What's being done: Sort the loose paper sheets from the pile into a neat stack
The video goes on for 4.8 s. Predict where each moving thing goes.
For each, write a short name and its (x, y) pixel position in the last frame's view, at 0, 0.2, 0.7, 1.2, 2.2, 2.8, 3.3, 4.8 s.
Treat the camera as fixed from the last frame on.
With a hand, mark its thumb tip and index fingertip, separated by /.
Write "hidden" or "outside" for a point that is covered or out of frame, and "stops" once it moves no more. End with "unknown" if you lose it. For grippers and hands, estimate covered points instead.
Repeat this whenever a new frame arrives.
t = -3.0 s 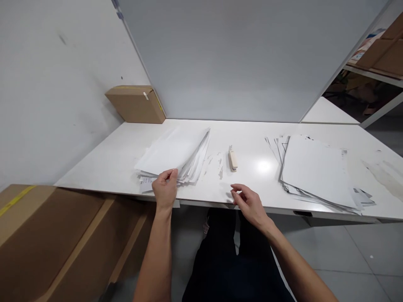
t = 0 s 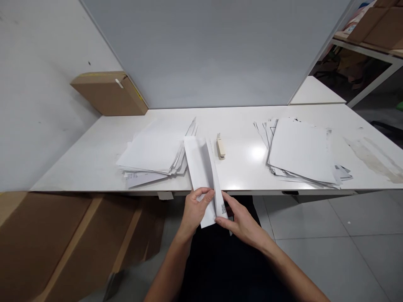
white paper sheets with round stamps: (205, 178) (207, 175) (213, 175) (193, 182) (189, 172) (210, 151) (207, 149) (239, 204)
left hand: (214, 192)/(213, 193) (217, 197)/(217, 194) (175, 193)/(175, 189) (170, 199)/(171, 194) (170, 187)/(170, 184) (177, 160)/(178, 163) (171, 154)/(173, 146) (213, 182)/(210, 179)
right hand: (219, 220)/(219, 190) (218, 222)/(219, 191) (249, 188)/(245, 190) unknown

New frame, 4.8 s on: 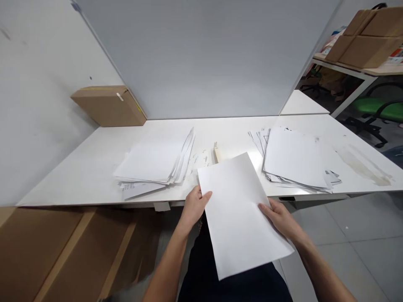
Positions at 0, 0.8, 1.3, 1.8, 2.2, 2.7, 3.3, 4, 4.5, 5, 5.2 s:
white paper sheets with round stamps: (238, 211) (256, 205) (259, 198) (295, 154) (290, 157) stops
blank white paper sheets: hidden hidden hidden (154, 158) (154, 158) (153, 157) (194, 172) (232, 197) (233, 191) (221, 161) (217, 171)
left hand: (213, 190)/(209, 187) (211, 167)/(217, 157) (210, 170)/(218, 158) (214, 181)/(219, 171) (168, 177)/(163, 173) (163, 176)/(164, 176) (224, 203)/(223, 194) (207, 209)/(208, 216) (212, 205)/(211, 209) (188, 168)/(167, 154) (194, 177)/(191, 169)
right hand: (260, 203)/(254, 204) (275, 200)/(268, 200) (282, 195)/(276, 194) (311, 155)/(312, 159) (277, 165)/(279, 159) (225, 186)/(221, 180) (215, 176)/(213, 177) (261, 210)/(256, 215) (258, 204)/(259, 208) (282, 158)/(276, 160) (259, 163)/(263, 169)

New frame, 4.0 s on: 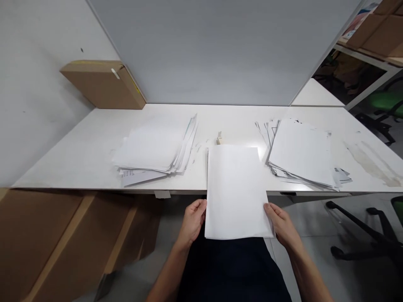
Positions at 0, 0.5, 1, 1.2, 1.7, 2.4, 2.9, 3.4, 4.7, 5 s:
blank white paper sheets: (236, 190) (238, 185) (231, 153) (225, 163) (224, 163) (242, 120) (235, 138) (236, 136) (265, 195) (264, 194)
left hand: (209, 201)/(210, 207) (214, 197)/(213, 200) (191, 157)/(168, 142) (197, 168)/(194, 159) (196, 163)/(194, 154) (181, 157)/(174, 142) (194, 148)/(198, 143) (196, 150)/(196, 147) (214, 160)/(222, 148) (212, 163)/(223, 151)
right hand: (265, 205)/(258, 209) (263, 199)/(262, 203) (307, 153)/(297, 154) (273, 157)/(276, 164) (267, 151)/(274, 157) (274, 136)/(269, 131) (255, 154)/(251, 146) (254, 154)/(250, 148) (281, 189)/(275, 190) (280, 187)/(277, 190)

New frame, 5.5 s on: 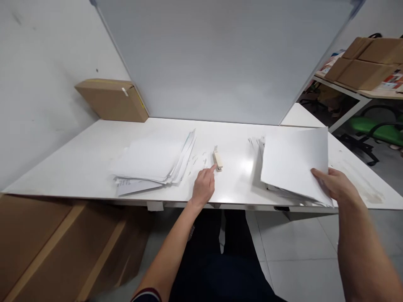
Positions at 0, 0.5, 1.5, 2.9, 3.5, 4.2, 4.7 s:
blank white paper sheets: (296, 161) (286, 168) stops
printed paper sheets with QR code: hidden (152, 157) (149, 157) (185, 193) (186, 196) (203, 187) (205, 185)
left hand: (213, 176)/(218, 165) (168, 175)/(164, 170) (170, 175)/(169, 180) (159, 208)/(168, 206) (159, 203)/(170, 199) (187, 190)/(188, 189) (194, 192)/(190, 195)
right hand: (311, 172)/(312, 172) (290, 169)/(294, 163) (214, 191)/(209, 185) (217, 194)/(225, 200) (220, 197)/(219, 185) (195, 203)/(193, 187) (193, 207)/(191, 192)

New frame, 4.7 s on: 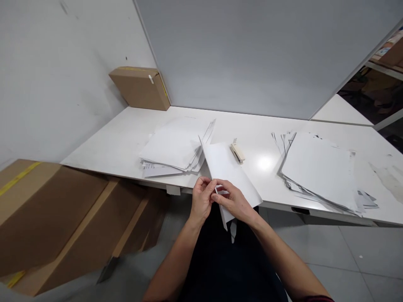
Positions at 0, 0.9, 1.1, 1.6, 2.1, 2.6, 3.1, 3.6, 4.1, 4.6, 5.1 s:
printed paper sheets with QR code: (227, 176) (224, 179) (225, 179) (228, 177) (232, 176) (253, 171) (284, 188) (292, 214) (283, 216) (307, 148) (277, 146)
blank white paper sheets: hidden hidden hidden hidden (214, 183) (179, 148) stops
left hand: (215, 181)/(210, 184) (210, 181)/(207, 183) (210, 182)/(206, 183) (214, 183)/(208, 182) (217, 183)/(210, 180) (157, 145)/(153, 142) (214, 179)/(213, 171) (256, 191)/(255, 188) (259, 206)/(258, 204) (249, 156)/(246, 140) (240, 150)/(241, 139)
right hand: (214, 195)/(211, 181) (228, 182)/(225, 190) (229, 182)/(225, 181) (229, 181)/(222, 181) (222, 184)/(223, 189) (265, 175)/(266, 182) (314, 187)/(319, 179) (322, 220)/(320, 223) (315, 226)/(310, 223) (317, 168)/(314, 166) (288, 164)/(282, 156)

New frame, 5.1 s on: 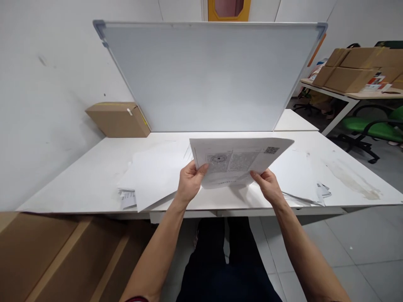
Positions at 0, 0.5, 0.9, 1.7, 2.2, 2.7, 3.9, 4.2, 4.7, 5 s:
printed paper sheets with QR code: (234, 159) (235, 158) (249, 218) (259, 208) (261, 205) (292, 168) (286, 171) stops
blank white paper sheets: (157, 174) (157, 174) (157, 174) (157, 174) (157, 174) hidden (201, 192) (214, 202) (226, 209) (232, 207)
left hand: (208, 166)/(210, 157) (206, 167)/(207, 158) (224, 200)/(222, 209) (216, 179)/(219, 169) (215, 180)/(221, 171) (211, 191)/(213, 182) (165, 213)/(169, 217) (182, 210)/(190, 212) (198, 215)/(200, 221) (196, 206)/(195, 210)
right hand: (253, 171)/(250, 165) (255, 173)/(251, 170) (268, 202)/(268, 207) (274, 198)/(273, 201) (276, 195)/(275, 198) (309, 173)/(310, 173) (224, 191)/(233, 196) (237, 202)/(247, 210) (251, 213)/(245, 216) (257, 210)/(259, 216)

